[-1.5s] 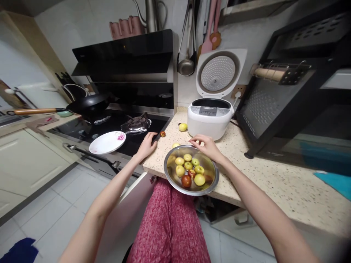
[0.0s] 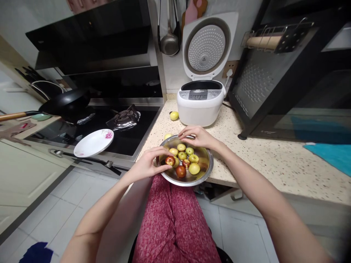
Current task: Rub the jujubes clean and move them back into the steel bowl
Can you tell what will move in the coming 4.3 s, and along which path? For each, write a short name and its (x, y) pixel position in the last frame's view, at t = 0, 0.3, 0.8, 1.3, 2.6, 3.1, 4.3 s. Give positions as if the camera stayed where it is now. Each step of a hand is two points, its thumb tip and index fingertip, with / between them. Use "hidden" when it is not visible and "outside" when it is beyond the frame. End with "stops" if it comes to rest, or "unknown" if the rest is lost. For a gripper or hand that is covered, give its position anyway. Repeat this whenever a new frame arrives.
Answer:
red jujube with a yellow patch: (170, 161) (172, 168) (174, 170) stops
large pale yellow jujube: (168, 137) (168, 137) (168, 137) (168, 137) (165, 137) (158, 133) (181, 160)
left hand: (173, 167)/(175, 157) (174, 169)/(179, 161) (173, 172)/(179, 171) (171, 178)/(183, 172) (167, 144)/(171, 136) (161, 140)/(157, 128) (157, 143)/(169, 140)
right hand: (181, 140)/(179, 142) (181, 140)/(179, 142) (181, 140)/(179, 142) (182, 140)/(179, 142) (181, 140)/(178, 142) (180, 138)/(172, 130) (187, 167)/(173, 157)

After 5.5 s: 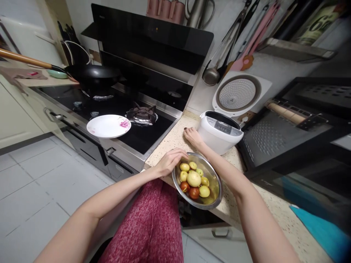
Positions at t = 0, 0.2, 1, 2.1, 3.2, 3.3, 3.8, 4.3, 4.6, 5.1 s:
steel bowl: (197, 180) (197, 180) (197, 180) (197, 180) (196, 180) (196, 180) (196, 169) (194, 161) (194, 155) (198, 155)
large pale yellow jujube: (194, 178) (194, 178) (194, 178) (194, 178) (194, 178) (194, 178) (194, 178) (182, 157) (178, 154) (179, 154)
left hand: (182, 156)/(189, 163) (181, 156)/(189, 162) (181, 156)/(188, 164) (180, 156)/(188, 164) (180, 156)/(189, 162) (181, 158)/(189, 159) (189, 170)/(196, 149) (191, 165)/(194, 150) (189, 158)/(191, 146) (188, 162)/(189, 148)
right hand: (186, 135)/(182, 132) (188, 138)/(182, 135) (206, 177)/(202, 163) (207, 167)/(201, 159) (213, 210)/(206, 195) (210, 214)/(203, 200) (219, 183)/(205, 182) (214, 156)/(208, 161) (209, 147)/(206, 151) (213, 142)/(211, 147)

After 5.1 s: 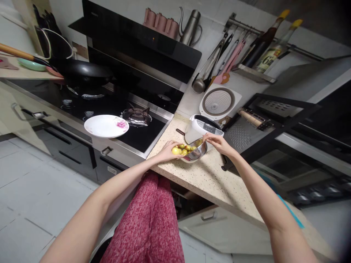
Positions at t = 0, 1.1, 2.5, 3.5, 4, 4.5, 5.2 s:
steel bowl: (193, 150) (203, 179) (193, 173) stops
red and yellow mottled jujube: hidden hidden hidden (197, 144) (188, 163) stops
left hand: (183, 157)/(184, 146) (181, 155)/(182, 151) (180, 145)/(183, 147) (181, 147)/(185, 151) (182, 147)/(184, 151) (182, 147)/(184, 151) (180, 145)/(184, 147)
right hand: (206, 140)/(203, 144) (213, 188)/(204, 183) (188, 150)/(184, 146) (196, 146)/(194, 142) (189, 166)/(186, 166) (187, 168)/(184, 165) (190, 141)/(187, 140)

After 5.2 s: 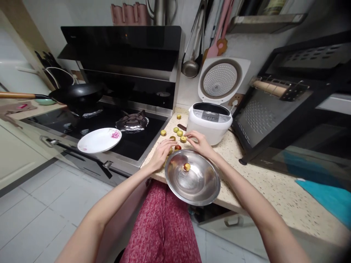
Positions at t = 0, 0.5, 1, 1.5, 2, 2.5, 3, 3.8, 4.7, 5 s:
yellow jujube: (179, 116) (175, 115) (172, 114) (169, 113) (193, 135) (193, 159) (196, 171) (194, 170) stops
left hand: (171, 146)/(180, 146) (166, 143)/(174, 137) (168, 144)/(175, 136) (166, 143)/(174, 136) (170, 149)/(178, 141) (170, 155)/(182, 152) (170, 152)/(181, 152) (170, 152)/(180, 152) (170, 145)/(173, 141) (163, 140)/(167, 132)

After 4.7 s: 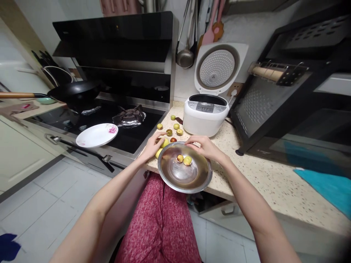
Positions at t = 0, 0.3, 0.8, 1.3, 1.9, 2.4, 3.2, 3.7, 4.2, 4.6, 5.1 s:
small green jujube: (173, 117) (173, 117) (173, 117) hidden hidden hidden (161, 115) (171, 130) (169, 154) (170, 160) (170, 160)
left hand: (165, 138)/(168, 134) (159, 134)/(162, 126) (160, 135)/(165, 128) (158, 130)/(162, 124) (156, 129)/(159, 121) (158, 130)/(160, 122) (159, 130)/(160, 124) (158, 130)/(161, 125) (161, 134)/(167, 131) (161, 134)/(167, 132) (162, 136)/(169, 136)
right hand: (187, 145)/(184, 147) (186, 145)/(183, 147) (187, 139)/(183, 140) (171, 124)/(169, 117) (174, 120)/(172, 117) (174, 119)/(173, 120) (173, 119)/(166, 118) (187, 135)/(181, 132) (180, 158)/(172, 158) (180, 162)/(170, 166) (181, 150)/(174, 149)

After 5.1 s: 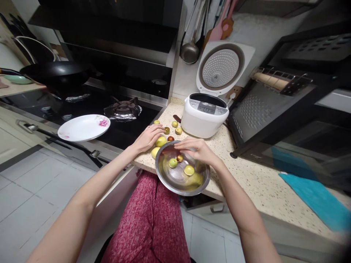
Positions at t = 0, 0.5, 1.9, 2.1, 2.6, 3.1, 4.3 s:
steel bowl: (183, 168) (183, 168) (183, 168) (183, 168) (183, 168) (183, 169) (197, 166)
yellow-brown jujube: (178, 131) (178, 131) (188, 144) (187, 154) (187, 161) (184, 162) (184, 162)
left hand: (161, 134)/(167, 134) (161, 135)/(169, 134) (161, 139)/(169, 137) (162, 141)/(171, 138) (165, 144)/(174, 139) (166, 144)/(175, 140) (164, 149)/(174, 139)
right hand: (180, 151)/(173, 149) (186, 134)/(180, 129) (189, 148)/(186, 141) (188, 159)/(184, 153) (185, 165)/(182, 163) (187, 152)/(182, 148) (197, 146)/(189, 147)

